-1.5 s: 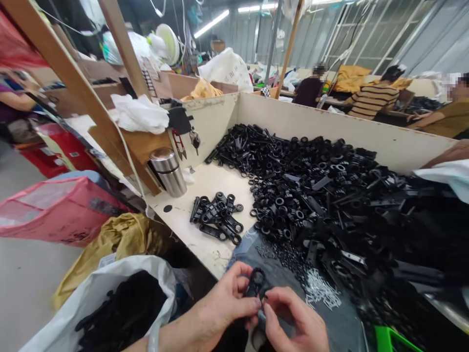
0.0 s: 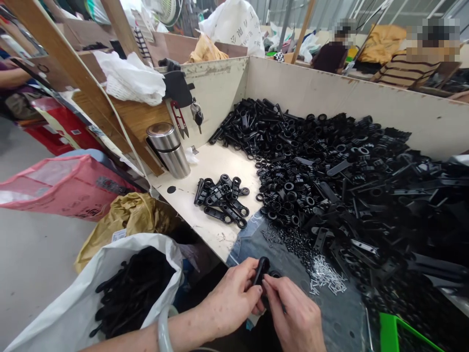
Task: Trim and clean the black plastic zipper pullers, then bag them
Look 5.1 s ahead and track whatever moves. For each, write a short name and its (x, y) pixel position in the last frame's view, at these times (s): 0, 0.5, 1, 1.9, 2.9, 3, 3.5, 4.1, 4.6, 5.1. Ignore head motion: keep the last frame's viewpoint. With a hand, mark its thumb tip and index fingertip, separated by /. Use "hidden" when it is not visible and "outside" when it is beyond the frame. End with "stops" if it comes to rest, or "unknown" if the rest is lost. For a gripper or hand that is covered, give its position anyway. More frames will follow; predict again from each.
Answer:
black ring-ended zipper puller: (260, 275) (255, 274) (249, 279) (248, 280) (243, 266) (244, 266) (245, 266) (243, 265) (242, 264) (244, 268)
left hand: (258, 291)/(267, 282) (256, 291)/(262, 280) (256, 290)/(259, 278) (252, 300)/(253, 287) (243, 281)/(250, 269) (243, 280)/(249, 269) (244, 281)/(249, 266) (250, 276)/(250, 262) (252, 278)/(249, 261) (254, 273)/(254, 255)
right hand: (273, 287)/(263, 285) (265, 282)/(259, 283) (263, 284)/(256, 281) (258, 296)/(251, 286) (252, 268)/(251, 279) (252, 267)/(251, 277) (261, 267)/(258, 277) (251, 273)/(250, 285) (254, 285)/(248, 291) (306, 254)/(299, 250)

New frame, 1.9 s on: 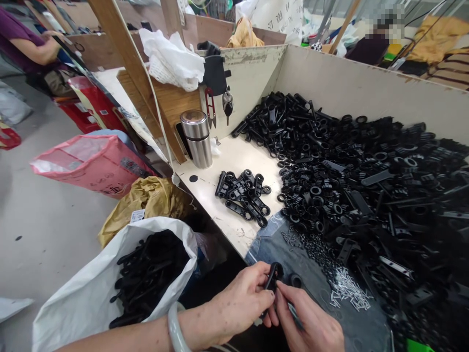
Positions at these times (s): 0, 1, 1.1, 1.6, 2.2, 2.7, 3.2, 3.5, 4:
black ring-ended zipper puller: (272, 281) (265, 265) (265, 265) (266, 265) (264, 264) (264, 263) (267, 268) (289, 268) (291, 262)
flat black plastic cover piece: hidden hidden hidden hidden hidden hidden hidden (357, 240) (296, 267)
left hand: (278, 302)/(279, 289) (264, 280)/(271, 269) (263, 279)/(271, 269) (265, 280)/(271, 266) (273, 277)/(271, 262) (276, 279)/(271, 261) (279, 275)/(276, 256) (298, 277)/(296, 257) (291, 252)/(294, 253)
right hand: (283, 298)/(275, 287) (276, 269)/(273, 279) (276, 268)/(272, 277) (282, 269)/(279, 279) (272, 273)/(272, 286) (273, 285)/(268, 290) (336, 265)/(325, 259) (356, 241)/(361, 235) (305, 286)/(300, 275)

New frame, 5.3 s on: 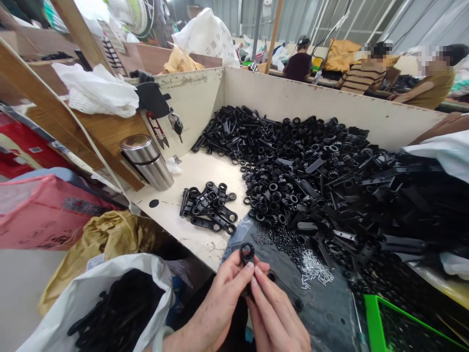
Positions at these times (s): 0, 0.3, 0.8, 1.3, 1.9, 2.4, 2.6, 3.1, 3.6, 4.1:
black ring-ended zipper puller: (248, 266) (250, 266) (249, 292) (249, 305) (233, 265) (281, 273) (285, 270) (285, 277) (285, 277) hidden
left hand: (255, 261)/(257, 259) (257, 265)/(261, 259) (244, 306)/(254, 297) (240, 327)/(259, 279) (240, 259)/(237, 241) (262, 284)/(266, 259) (271, 282)/(280, 271) (265, 278)/(270, 279) (259, 245)/(262, 250) (264, 248)/(264, 253)
right hand: (256, 298)/(249, 280) (259, 288)/(260, 267) (246, 294)/(242, 276) (240, 314)/(241, 320) (251, 290)/(250, 264) (294, 286)/(292, 280) (301, 285)/(296, 282) (298, 278)/(294, 277) (282, 247)/(278, 251) (276, 247)/(272, 251)

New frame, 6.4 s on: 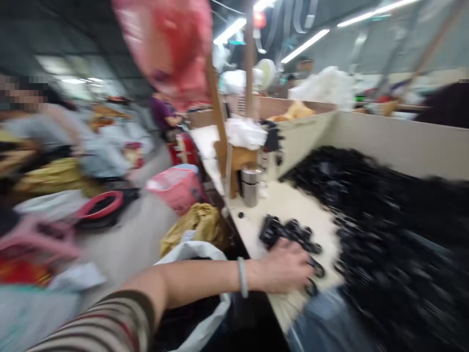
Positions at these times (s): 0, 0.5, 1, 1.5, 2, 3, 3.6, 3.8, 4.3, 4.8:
black ring-ended zipper puller: hidden hidden (307, 347) outside outside outside outside outside outside outside

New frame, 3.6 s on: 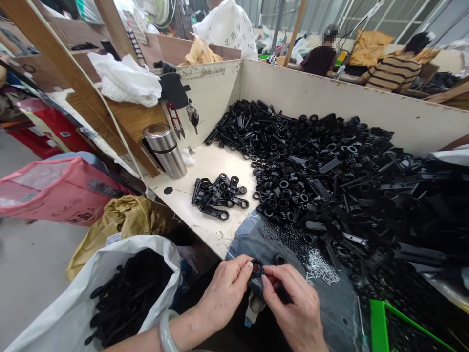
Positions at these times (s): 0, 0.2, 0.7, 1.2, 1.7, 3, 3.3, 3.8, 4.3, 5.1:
black ring-ended zipper puller: (256, 274) (256, 272) (254, 271) (255, 273) (252, 270) (246, 264) (245, 266) (240, 259) (239, 258) (253, 253)
right hand: (268, 275)/(263, 272) (268, 279)/(263, 275) (260, 282)/(254, 278) (260, 282)/(254, 279) (261, 282)/(256, 278) (253, 281)/(246, 270) (253, 282)/(246, 273) (251, 261)/(247, 271) (249, 263)/(243, 270) (332, 238)/(328, 230)

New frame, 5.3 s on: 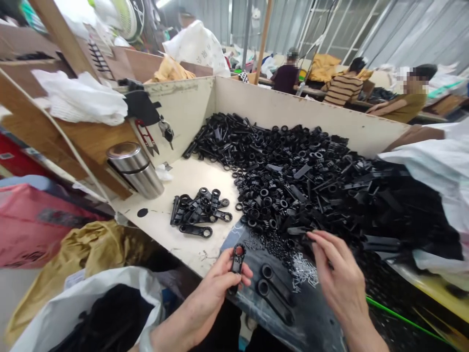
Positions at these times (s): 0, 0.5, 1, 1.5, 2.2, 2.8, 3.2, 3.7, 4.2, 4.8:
black ring-ended zipper puller: (277, 285) (277, 285) (277, 285) (277, 285) (277, 285) (277, 285) (287, 295) (269, 282) (274, 284) (278, 279)
black ring-ended zipper puller: (236, 267) (231, 267) (233, 264) (234, 267) (230, 270) (228, 305) (335, 304) (278, 268) (275, 271) (275, 271)
black ring-ended zipper puller: (276, 302) (276, 302) (276, 302) (276, 302) (276, 302) (276, 302) (285, 313) (265, 297) (271, 297) (274, 293)
flat black plastic cover piece: (309, 244) (239, 283) (237, 279) hidden hidden hidden hidden hidden hidden hidden
left hand: (244, 274)/(249, 255) (240, 263)/(238, 245) (236, 269)/(238, 250) (238, 265)/(241, 260) (233, 262)/(236, 257) (225, 295)/(234, 280) (274, 307)/(297, 302) (251, 292)/(270, 286) (261, 285)/(279, 268) (260, 288)/(279, 269)
right hand: (311, 247)/(304, 235) (247, 269)/(242, 263) (246, 292)/(241, 272) (242, 289)/(237, 270) (253, 289)/(248, 271) (254, 328)/(245, 317) (350, 333)/(343, 328) (294, 280)/(289, 276) (301, 268)/(295, 263) (324, 232)/(318, 227)

